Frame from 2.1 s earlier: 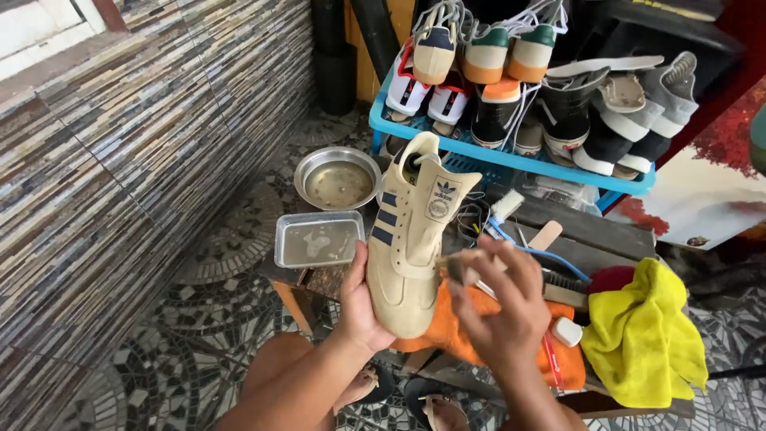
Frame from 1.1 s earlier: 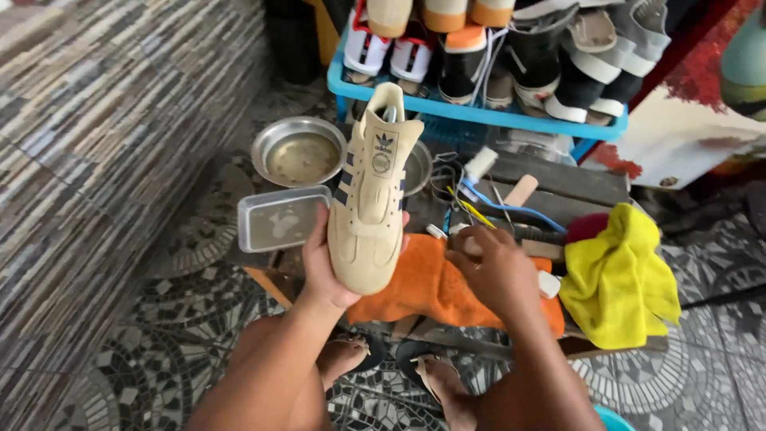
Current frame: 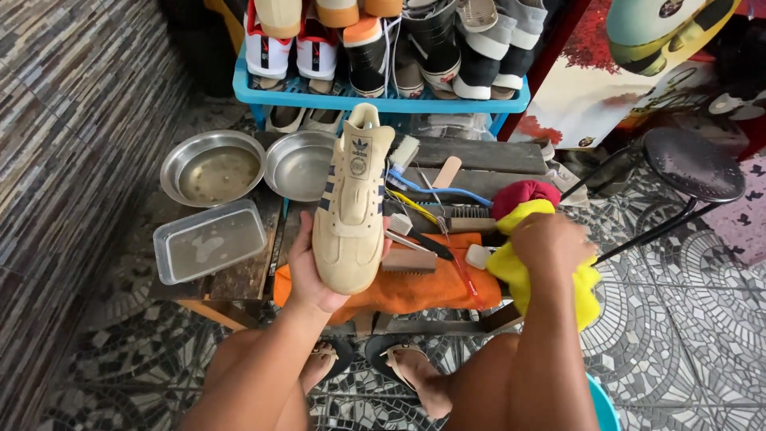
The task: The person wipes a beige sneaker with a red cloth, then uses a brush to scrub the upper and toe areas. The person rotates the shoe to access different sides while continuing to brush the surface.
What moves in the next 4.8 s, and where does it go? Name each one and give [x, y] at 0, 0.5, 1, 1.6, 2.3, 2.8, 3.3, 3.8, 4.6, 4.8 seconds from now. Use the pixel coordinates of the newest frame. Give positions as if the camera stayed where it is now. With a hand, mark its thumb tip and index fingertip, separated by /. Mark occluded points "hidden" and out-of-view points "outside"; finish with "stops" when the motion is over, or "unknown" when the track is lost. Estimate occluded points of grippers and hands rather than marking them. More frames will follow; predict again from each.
beige sneaker with navy stripes: [354, 204] [354, 205] [345, 206] [322, 201] [297, 191] [271, 189] [269, 189] [268, 186] [275, 188] [267, 190]
red cloth: [524, 196] [520, 197] [500, 145] [447, 151] [371, 287] [326, 279] [320, 264] [367, 279] [342, 232] [361, 282]
yellow cloth: [545, 269] [500, 241] stops
left hand: [307, 204]/[345, 194] [312, 206]/[348, 194] [298, 212]/[336, 202] [276, 209]/[315, 194] [253, 226]/[294, 187] [229, 234]/[280, 189] [224, 228]/[278, 186] [219, 226]/[260, 181] [226, 213]/[272, 182] [218, 229]/[265, 178]
right hand: [534, 227]/[529, 228] [510, 198]/[531, 180] [490, 161]/[515, 145] [453, 158]/[470, 136] [353, 273]/[369, 230] [305, 302]/[321, 250] [332, 274]/[299, 279] [351, 273]/[353, 246] [344, 245]/[322, 238] [344, 269]/[346, 244]

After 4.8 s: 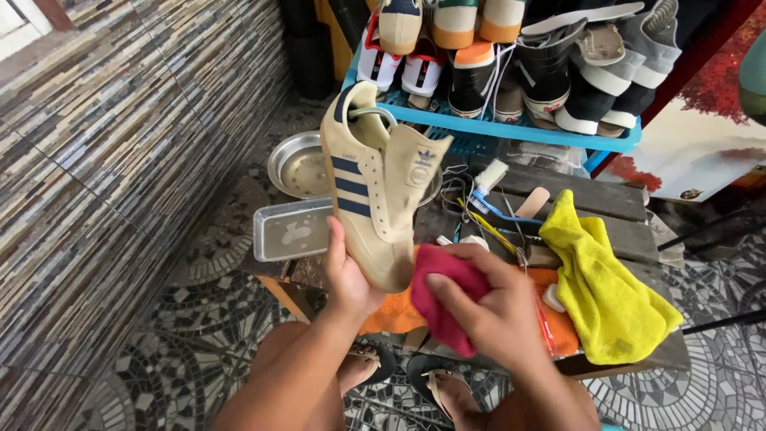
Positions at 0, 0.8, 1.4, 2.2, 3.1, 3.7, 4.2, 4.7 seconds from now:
beige sneaker with navy stripes: [372, 192] [379, 195] [357, 185] [320, 182] [358, 192] [351, 187] [367, 189] [382, 200]
red cloth: [445, 296] [450, 274] [401, 280] [412, 298] [455, 242] [404, 279] [469, 270] [411, 284]
left hand: [327, 219]/[369, 180] [339, 220]/[379, 181] [329, 225]/[347, 190] [333, 257]/[296, 218] [320, 221]/[337, 186] [325, 218]/[336, 189] [319, 206]/[355, 181] [336, 214]/[389, 195]
right hand: [432, 279]/[436, 256] [441, 271]/[441, 244] [399, 284]/[382, 272] [405, 272]/[413, 267] [448, 258]/[435, 258] [392, 281]/[393, 264] [456, 260]/[461, 232] [412, 285]/[402, 277]

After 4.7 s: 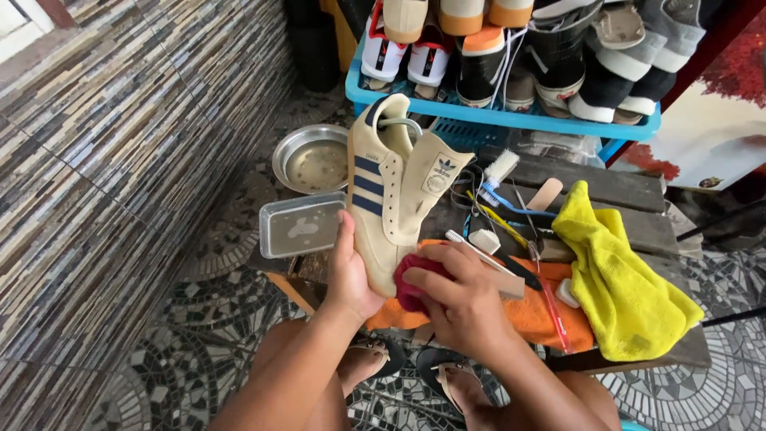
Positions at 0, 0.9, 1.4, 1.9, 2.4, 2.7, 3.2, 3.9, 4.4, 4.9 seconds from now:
beige sneaker with navy stripes: [387, 195] [380, 190] [389, 199] [394, 198] [401, 211] [402, 204] [401, 213] [397, 200] [385, 194] [386, 199]
red cloth: [418, 281] [419, 273] [458, 235] [420, 283] [465, 236] [440, 286] [427, 252] [427, 265] [429, 303] [415, 272]
left hand: [340, 210]/[394, 189] [347, 218]/[369, 188] [343, 205]/[379, 188] [361, 208]/[397, 192] [356, 207]/[400, 200] [355, 212]/[408, 198] [362, 207]/[404, 201] [353, 199]/[401, 189] [332, 208]/[388, 187] [336, 204]/[389, 190]
right hand: [419, 283]/[408, 275] [419, 267]/[411, 256] [453, 241]/[443, 235] [416, 265]/[416, 254] [466, 236]/[450, 233] [436, 265]/[440, 244] [426, 261]/[405, 259] [433, 257]/[423, 249] [405, 291]/[422, 257] [411, 300]/[392, 286]

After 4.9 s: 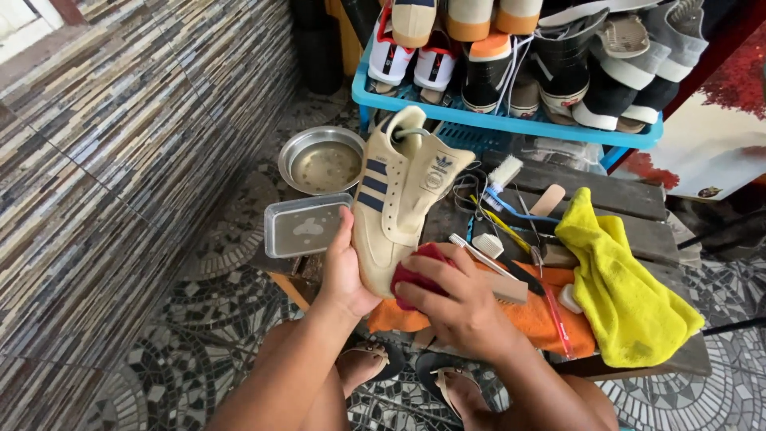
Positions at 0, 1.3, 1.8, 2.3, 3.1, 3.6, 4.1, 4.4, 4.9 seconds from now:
beige sneaker with navy stripes: [394, 201] [378, 198] [382, 197] [398, 201] [410, 199] [429, 207] [411, 205] [404, 204] [407, 222]
wooden scrub brush: [503, 287] [503, 287] [503, 287] [503, 287] [503, 287] [503, 287] [503, 287] [490, 280] [488, 248]
red cloth: [423, 274] [460, 297] [410, 289] [493, 248] [548, 226] [646, 235] [601, 245] [607, 256] [607, 256]
left hand: [344, 205]/[396, 192] [329, 212]/[375, 183] [342, 214]/[382, 192] [357, 193]/[399, 192] [363, 200]/[401, 193] [377, 204]/[431, 203] [363, 205]/[400, 197] [356, 206]/[395, 195] [361, 211]/[404, 207]
right hand: [418, 301]/[400, 287] [453, 279]/[468, 256] [408, 289]/[406, 275] [492, 252]/[483, 254] [600, 240]/[605, 231] [703, 247]/[705, 250] [600, 262]/[665, 259] [480, 299]/[482, 262] [509, 244]/[495, 220]

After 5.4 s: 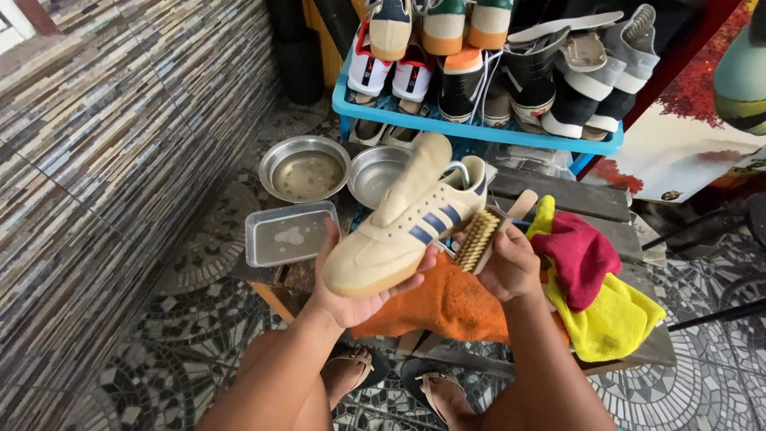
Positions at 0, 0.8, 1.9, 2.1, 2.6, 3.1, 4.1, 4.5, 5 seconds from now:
beige sneaker with navy stripes: [403, 231] [407, 222] [374, 251] [346, 245] [318, 235] stops
wooden scrub brush: [481, 241] [481, 233] [477, 223] [470, 209] [391, 167] [391, 163] [391, 156] [396, 142] [388, 163]
left hand: [330, 214]/[408, 218] [331, 222]/[411, 214] [351, 227]/[406, 222] [313, 213]/[375, 201] [297, 200]/[347, 201] [265, 226]/[345, 209] [264, 216]/[335, 201] [261, 216]/[332, 200] [265, 222]/[324, 196]
right hand: [498, 236]/[477, 218] [505, 234]/[476, 214] [505, 220]/[477, 192] [491, 206]/[488, 202] [402, 172]/[403, 173] [395, 175]/[402, 177] [394, 158]/[403, 154] [397, 147]/[406, 141] [388, 179]/[397, 157]

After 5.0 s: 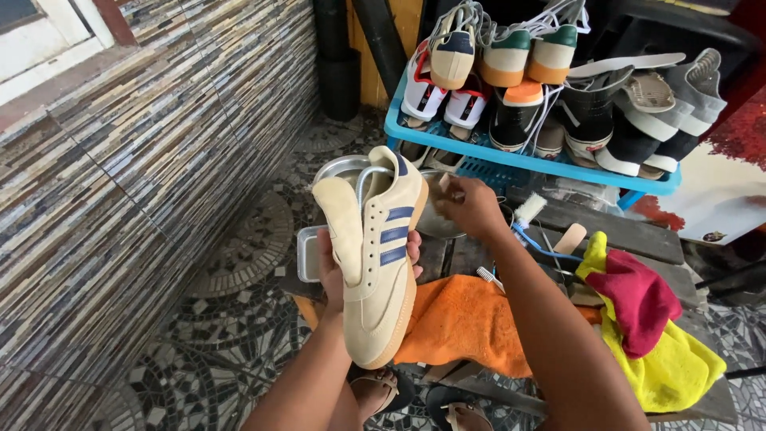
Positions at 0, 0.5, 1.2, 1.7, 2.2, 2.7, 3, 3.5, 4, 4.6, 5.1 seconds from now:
beige sneaker with navy stripes: [379, 255] [383, 255] [379, 254] [381, 254] [386, 254] [395, 257] [406, 261] [405, 263] [413, 264] stops
wooden scrub brush: [444, 188] [447, 191] [448, 193] [458, 188] [465, 191] [465, 291] [474, 257] [475, 269] [461, 294] [465, 291] [488, 261]
left hand: [325, 239]/[384, 217] [327, 237]/[395, 218] [327, 235]/[398, 222] [326, 235]/[400, 224] [327, 241]/[392, 221] [338, 244]/[397, 221] [349, 244]/[413, 224] [349, 246]/[413, 227] [361, 247]/[418, 227] stops
right hand: [439, 203]/[448, 181] [444, 201]/[445, 178] [447, 190]/[455, 179] [465, 191]/[473, 180] [465, 182]/[474, 169] [464, 286]/[459, 274] [471, 279]/[475, 254] [477, 293]/[482, 269] [472, 302]/[468, 284] [462, 301]/[466, 276] [481, 287]/[488, 264]

